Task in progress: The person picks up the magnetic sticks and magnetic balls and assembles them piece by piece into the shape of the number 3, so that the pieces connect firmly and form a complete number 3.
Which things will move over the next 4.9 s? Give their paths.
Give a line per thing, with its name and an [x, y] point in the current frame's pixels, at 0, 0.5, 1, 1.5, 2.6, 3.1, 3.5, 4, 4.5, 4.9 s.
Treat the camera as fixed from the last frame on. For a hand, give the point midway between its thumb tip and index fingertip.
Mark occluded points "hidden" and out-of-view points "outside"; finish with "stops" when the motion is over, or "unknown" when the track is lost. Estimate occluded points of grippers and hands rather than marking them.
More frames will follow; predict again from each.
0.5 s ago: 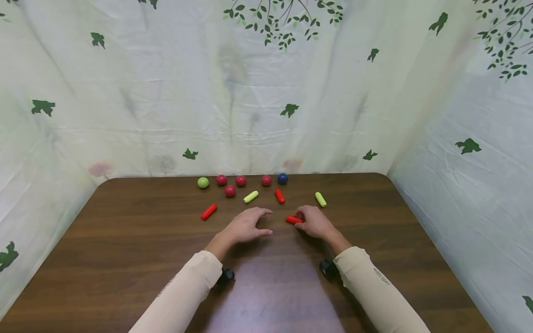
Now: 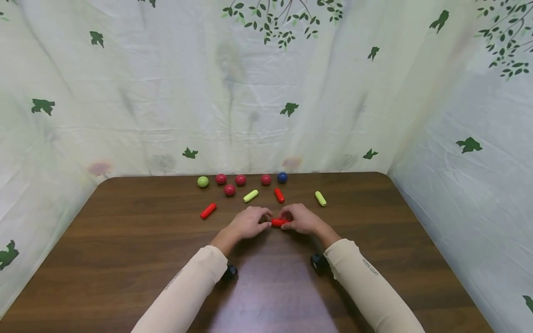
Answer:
red magnetic stick: [279, 223] [267, 225] [259, 231] [255, 242] [253, 257] [252, 258] [252, 260] stops
left hand: [264, 221] [258, 225] [248, 233] [243, 245] [240, 259] [238, 260] [238, 262] stops
right hand: [272, 223] [262, 226] [257, 231] [253, 242] [252, 257] [253, 257] stops

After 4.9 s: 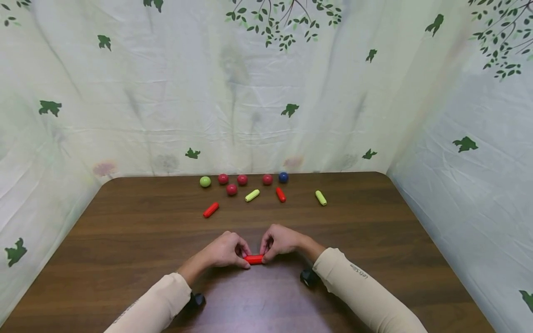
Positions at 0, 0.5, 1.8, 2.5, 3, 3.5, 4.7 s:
blue magnetic ball: [283, 178] [283, 178] [283, 178] [282, 177] [283, 180] [287, 185] [296, 223]
right hand: [256, 259] [255, 259] [277, 188] [274, 178] [275, 181] [277, 186] [285, 226]

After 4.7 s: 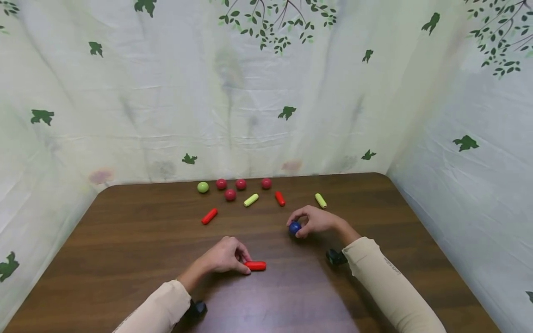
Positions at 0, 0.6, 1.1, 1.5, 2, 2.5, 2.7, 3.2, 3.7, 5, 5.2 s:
blue magnetic ball: [295, 228] [295, 242] [286, 252] [278, 260] [274, 264] stops
left hand: [242, 268] [242, 268] [242, 268] [243, 269] [242, 269] [243, 268] [243, 268] [243, 267] [243, 267] [223, 196] [225, 194]
right hand: [284, 231] [286, 242] [278, 252] [270, 259] [265, 263] stops

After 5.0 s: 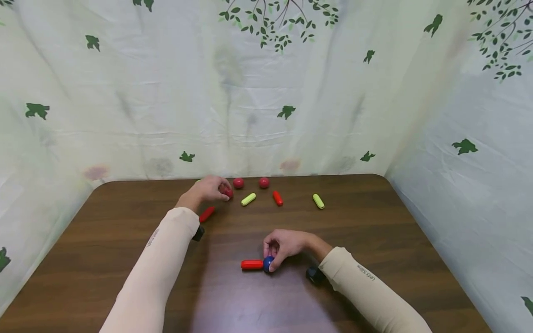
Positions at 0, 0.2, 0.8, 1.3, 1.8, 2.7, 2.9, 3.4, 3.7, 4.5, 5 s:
red magnetic ball: [227, 193] [229, 192] [229, 195] [228, 198] [228, 200] [224, 235] [224, 244] [222, 254] [224, 260] [231, 266] [232, 266]
left hand: [221, 195] [223, 192] [224, 196] [222, 199] [224, 202] [218, 236] [218, 244] [214, 255] [217, 260] [225, 266] [226, 268]

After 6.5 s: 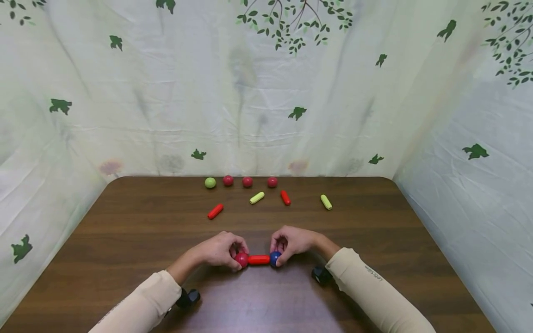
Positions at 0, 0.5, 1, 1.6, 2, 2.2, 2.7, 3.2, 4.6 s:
left hand: [236, 261] [237, 261] [252, 258] stops
right hand: [267, 259] [267, 259] [267, 258] [267, 258] [267, 258] [267, 257] [267, 257] [272, 242] [274, 197]

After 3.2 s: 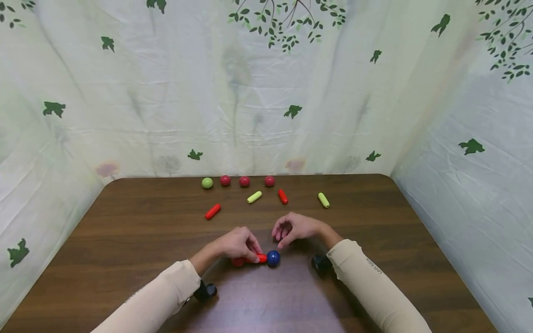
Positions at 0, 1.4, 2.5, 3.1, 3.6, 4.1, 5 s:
red magnetic stick: [283, 196] [280, 196] [285, 203] [282, 213] [279, 226] [278, 232] [273, 239]
right hand: [269, 241] [272, 196] [276, 201] [272, 210] [270, 223] [268, 228] [264, 233]

